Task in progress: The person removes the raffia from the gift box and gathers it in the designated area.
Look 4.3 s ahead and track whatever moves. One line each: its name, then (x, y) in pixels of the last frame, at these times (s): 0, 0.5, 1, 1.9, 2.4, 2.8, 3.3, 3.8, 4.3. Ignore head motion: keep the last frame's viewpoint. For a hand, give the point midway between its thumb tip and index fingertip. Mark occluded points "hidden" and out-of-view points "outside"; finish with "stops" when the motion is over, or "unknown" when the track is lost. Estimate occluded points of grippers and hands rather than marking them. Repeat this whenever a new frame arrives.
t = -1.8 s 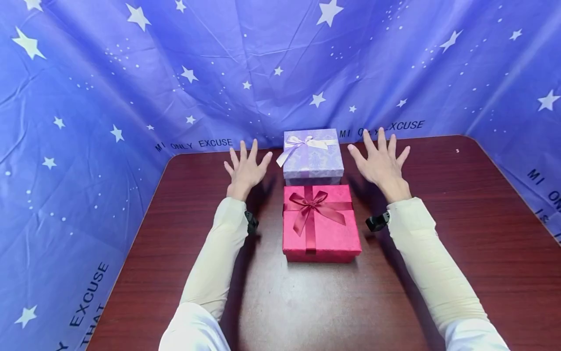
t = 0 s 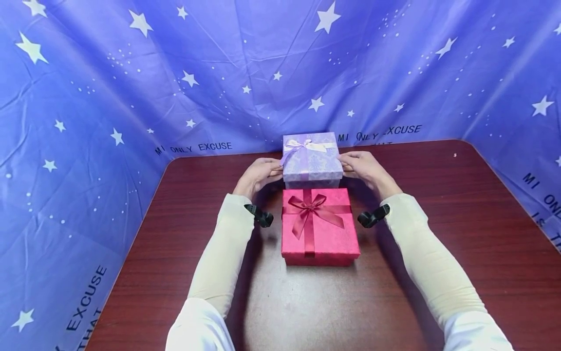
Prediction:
purple gift box lid with bow: (311, 155) (312, 153) (312, 148) (304, 129) (301, 132) (300, 137) (290, 139) (275, 141) (261, 149)
left hand: (289, 164) (288, 162) (287, 156) (279, 136) (274, 128) (271, 130) (264, 135) (250, 138) (237, 147)
right hand: (342, 157) (342, 154) (343, 150) (341, 129) (342, 126) (339, 129) (328, 131) (313, 133) (297, 140)

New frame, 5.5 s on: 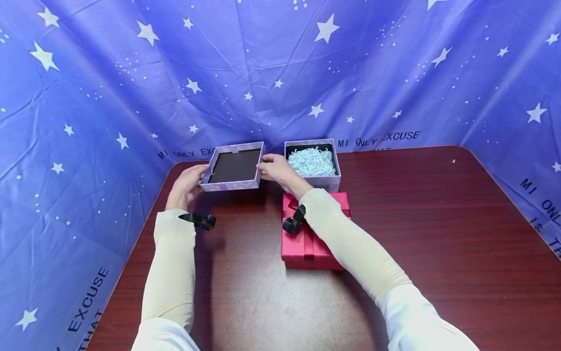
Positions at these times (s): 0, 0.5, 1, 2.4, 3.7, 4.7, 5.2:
purple gift box lid with bow: (234, 166) (233, 172) (232, 178) stops
left hand: (213, 167) (214, 173) (213, 178) (212, 178) (259, 154) (290, 163) (289, 164)
right hand: (263, 161) (260, 169) (261, 176) (256, 171) (282, 138) (311, 148) (308, 159)

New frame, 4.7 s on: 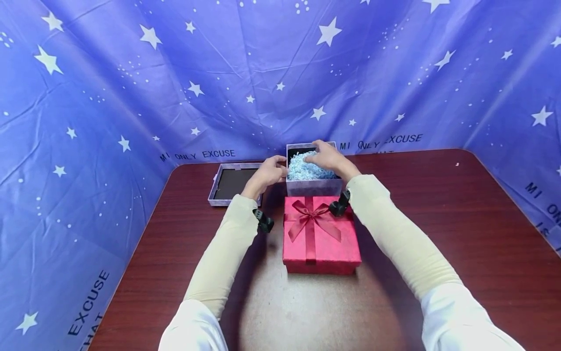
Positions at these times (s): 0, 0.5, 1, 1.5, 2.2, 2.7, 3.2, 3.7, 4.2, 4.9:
bunch of light blue raffia: (309, 167) (307, 167) (305, 169) (308, 164) (313, 157) (313, 152) (317, 145) (326, 141) (337, 139) (359, 142)
right hand: (312, 151) (310, 161) (312, 167) (316, 158) (326, 143) (330, 138) (336, 130) (345, 125) (357, 124) (381, 128)

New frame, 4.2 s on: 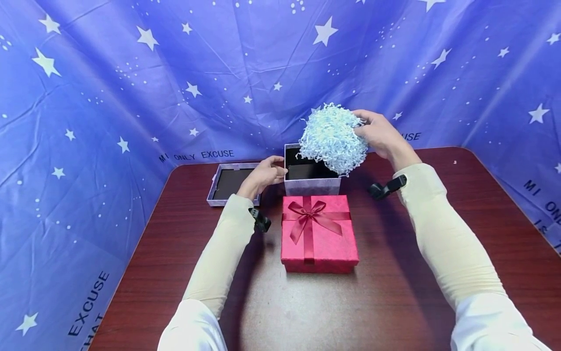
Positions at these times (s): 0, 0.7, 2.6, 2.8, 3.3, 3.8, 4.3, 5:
bunch of light blue raffia: (334, 138) (357, 142) hidden (405, 166) stops
left hand: (288, 166) (289, 166) (289, 166) (289, 166) (289, 167) (287, 169) (289, 185) (293, 205)
right hand: (354, 123) (378, 127) unknown

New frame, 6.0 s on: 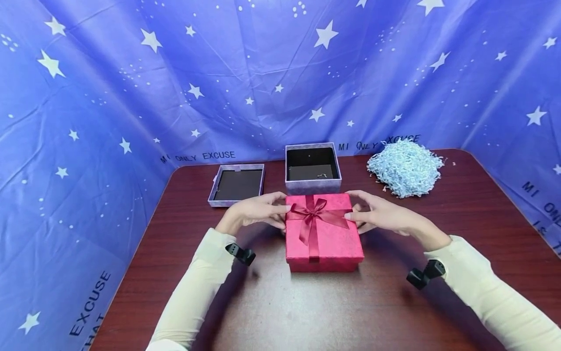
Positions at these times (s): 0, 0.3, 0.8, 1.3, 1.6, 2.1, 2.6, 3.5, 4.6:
red gift box lid with bow: (323, 227) (323, 227) (323, 226) (324, 224) (324, 221) (326, 212) (325, 194) (324, 156) (310, 159)
left hand: (295, 207) (295, 206) (295, 206) (295, 204) (295, 202) (294, 193) (294, 182) (293, 158) (277, 166)
right hand: (350, 206) (351, 205) (351, 204) (351, 202) (352, 201) (357, 188) (364, 178) (366, 157) (349, 163)

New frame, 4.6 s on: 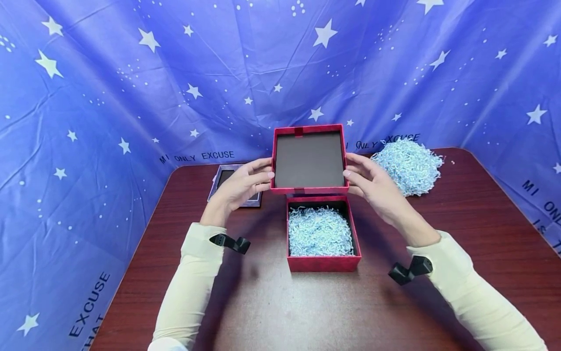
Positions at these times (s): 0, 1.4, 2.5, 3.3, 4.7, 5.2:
red gift box lid with bow: (309, 159) (257, 189) (230, 211) (223, 229) (222, 237) (222, 237)
left hand: (277, 166) (228, 191) (202, 213) (197, 228) (198, 238) (196, 224)
right hand: (349, 162) (295, 193) (261, 219) (250, 238) (249, 248) (241, 247)

